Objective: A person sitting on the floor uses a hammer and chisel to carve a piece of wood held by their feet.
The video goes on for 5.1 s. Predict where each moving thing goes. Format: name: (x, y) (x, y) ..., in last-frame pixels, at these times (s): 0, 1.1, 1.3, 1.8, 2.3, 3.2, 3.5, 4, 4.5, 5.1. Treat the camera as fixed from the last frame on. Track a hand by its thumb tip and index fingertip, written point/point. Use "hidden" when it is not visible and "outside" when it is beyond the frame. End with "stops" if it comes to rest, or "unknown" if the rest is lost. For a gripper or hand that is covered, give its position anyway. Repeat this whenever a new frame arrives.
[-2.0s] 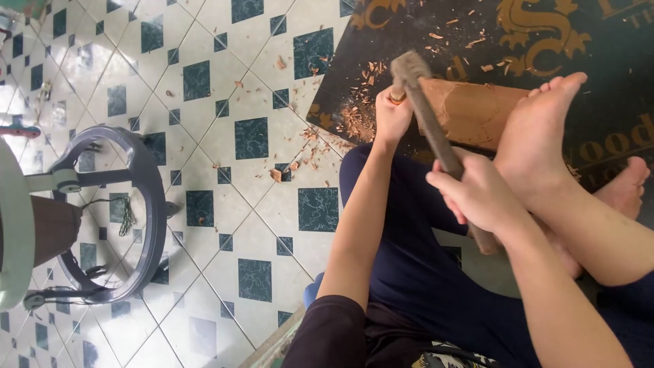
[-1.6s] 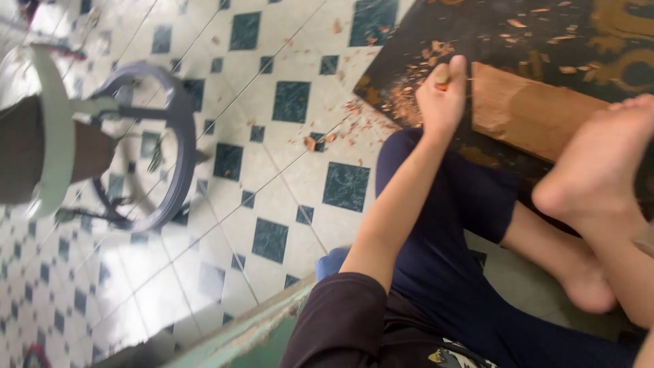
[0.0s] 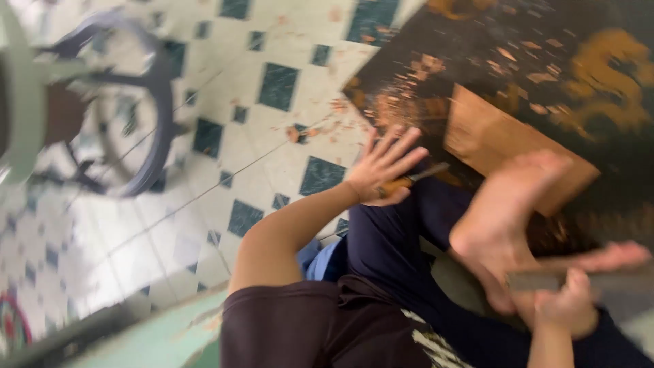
claw hammer with wooden handle: (588, 280) outside (646, 298) (653, 326) (583, 308) (611, 274) (596, 277) (605, 273) (605, 281) (605, 275)
chisel with orange handle: (409, 181) (404, 180) (396, 174) (423, 105) (418, 156) (434, 112) (439, 120) (439, 92) (464, 107) (450, 100)
left hand: (411, 191)/(425, 152) (402, 181)/(413, 147) (400, 162)/(416, 142) (387, 110)/(426, 82) (399, 139)/(410, 149) (447, 88)/(431, 120) (458, 99)/(439, 127) (455, 65)/(439, 90) (494, 89)/(464, 109) (477, 77)/(448, 99)
right hand: (558, 272)/(566, 274) (642, 284)/outside (622, 291)/outside (636, 319)/outside (554, 304)/(556, 288) (579, 258)/(573, 282) (572, 260)/(573, 268) (574, 259)/(573, 268) (580, 263)/(568, 284) (570, 261)/(574, 265)

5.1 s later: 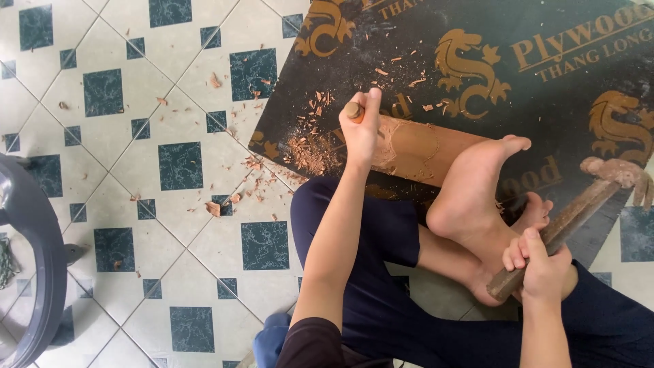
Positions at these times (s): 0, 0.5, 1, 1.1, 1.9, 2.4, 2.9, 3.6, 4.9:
claw hammer with wooden handle: (562, 228) (557, 232) (544, 222) (519, 219) (486, 281) stops
chisel with orange handle: (361, 119) (369, 118) (379, 120) (382, 122) (390, 133) (386, 133) (394, 128) (389, 131) (388, 130)
left hand: (376, 90)/(359, 118) (391, 95)/(367, 121) (403, 98)/(378, 121) (408, 100)/(381, 122) (417, 110)/(389, 130) (413, 108)/(386, 129) (420, 104)/(401, 130) (417, 106)/(402, 130) (410, 104)/(391, 129)
right hand: (528, 227)/(533, 230) (531, 227)/(532, 241) (528, 227)/(518, 231) (505, 230)/(505, 236) (464, 289)/(485, 283) (470, 285)/(488, 293) (589, 280)/(605, 256) (523, 197)/(520, 162) unknown

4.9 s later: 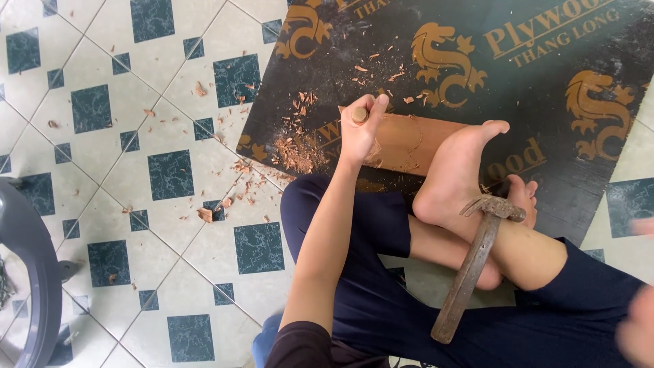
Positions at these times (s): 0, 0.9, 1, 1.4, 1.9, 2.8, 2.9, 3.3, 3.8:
claw hammer with wooden handle: (471, 268) (479, 248) (471, 234) (474, 202) (467, 194) (462, 182) (444, 184) (458, 180) (480, 193)
chisel with orange handle: (364, 125) (364, 123) (386, 127) (403, 129) (403, 126) (390, 117) (386, 118) (395, 120) (401, 125)
left hand: (383, 97)/(367, 123) (386, 99)/(362, 122) (414, 113)/(388, 129) (437, 131)/(418, 135) (436, 130)/(423, 130) (418, 122)/(416, 122) (416, 121)/(413, 121) (420, 124)/(416, 126) (428, 126)/(422, 128)

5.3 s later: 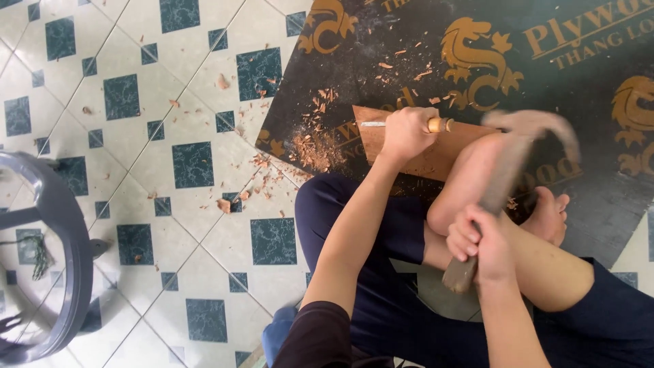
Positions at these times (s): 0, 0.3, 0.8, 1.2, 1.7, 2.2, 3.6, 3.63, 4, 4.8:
claw hammer with wooden handle: (496, 194) (487, 198) (491, 207) (507, 203) (483, 201) (474, 199) (478, 179) (476, 179) (509, 198) (501, 200)
chisel with orange handle: (409, 125) (408, 125) (427, 128) (416, 126) (414, 122) (412, 120) (392, 115) (391, 115) (429, 129) (429, 120)
left hand: (437, 124)/(432, 127) (435, 125)/(430, 128) (455, 133)/(449, 133) (445, 130)/(439, 130) (443, 121)/(436, 124) (442, 118)/(433, 120) (420, 115)/(416, 120) (419, 116)/(415, 119) (459, 133)/(453, 133) (458, 125)/(450, 125)
right hand: (470, 205)/(475, 227) (463, 208)/(474, 235) (477, 221)/(481, 241) (478, 215)/(482, 235) (464, 209)/(470, 230) (458, 205)/(465, 228) (443, 189)/(451, 209) (440, 190)/(451, 212) (479, 207)/(482, 226) (470, 211)/(474, 231)

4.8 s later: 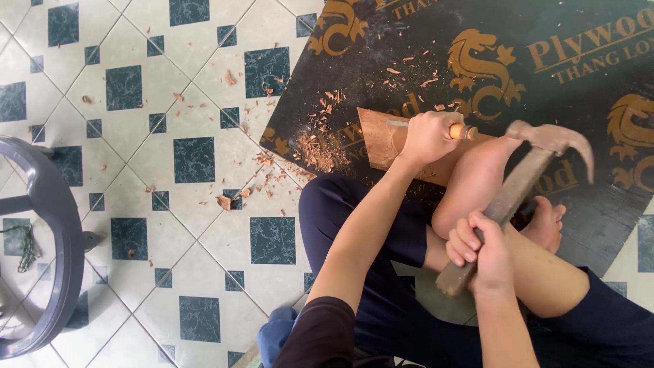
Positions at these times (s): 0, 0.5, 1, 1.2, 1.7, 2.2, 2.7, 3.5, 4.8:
claw hammer with wooden handle: (503, 208) (504, 208) (495, 203) (488, 214) (549, 216) (527, 217) (465, 204) (500, 209) (526, 201)
chisel with orange handle: (432, 128) (430, 128) (423, 130) (423, 132) (421, 129) (416, 128) (410, 126) (416, 127) (402, 119)
left hand: (460, 135)/(452, 134) (456, 135)/(449, 134) (453, 137)/(444, 137) (451, 137)/(443, 136) (441, 133)/(438, 136) (443, 134)/(436, 135) (438, 133)/(431, 133) (439, 130)/(436, 134) (431, 121)/(420, 128)
right hand: (473, 217)/(476, 236) (473, 215)/(475, 238) (466, 216)/(471, 244) (469, 216)/(478, 247) (496, 222)/(503, 241) (485, 216)/(483, 241) (453, 216)/(458, 243) (471, 221)/(481, 248) (476, 216)/(489, 235)

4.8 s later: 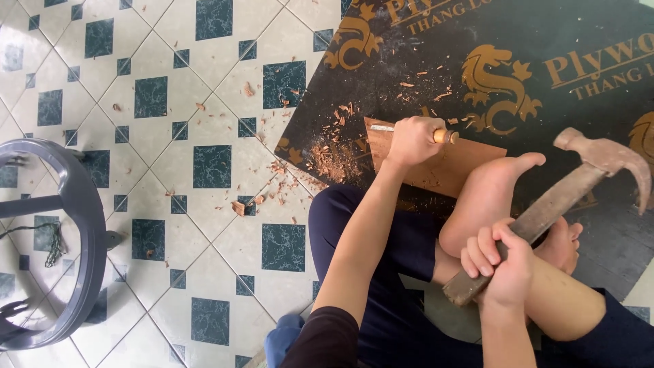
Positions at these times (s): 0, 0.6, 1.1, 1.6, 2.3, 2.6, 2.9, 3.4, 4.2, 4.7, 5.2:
claw hammer with wooden handle: (538, 219) (642, 310) outside outside outside outside outside (568, 297) (536, 291) (534, 310) (512, 295)
chisel with orange handle: (415, 132) (428, 141) (361, 210) (357, 168) (372, 158) (374, 165) (375, 167) (455, 184) (446, 195) (444, 206) (438, 199)
reddish-brown wood block: (435, 159) (435, 159) (435, 159) (428, 160) (428, 163) (431, 169) stops
left hand: (444, 134)/(433, 141) (451, 140)/(449, 151) (397, 209)/(385, 221) (391, 155)/(389, 147) (400, 159)/(407, 138) (397, 166)/(408, 147) (393, 169)/(405, 145) (491, 176)/(466, 191) (481, 185)/(462, 200) (477, 193)/(453, 209) (463, 189)/(457, 201)
right hand: (486, 231)/(498, 252) (606, 309)/(598, 320) (572, 245)/(540, 236) (589, 255)/(539, 217) (574, 220)/(525, 194) (600, 188)/(558, 156) (579, 211)/(547, 152) (568, 138)/(558, 129) (508, 306)/(501, 321) (502, 319)/(501, 338) (482, 301)/(483, 320)

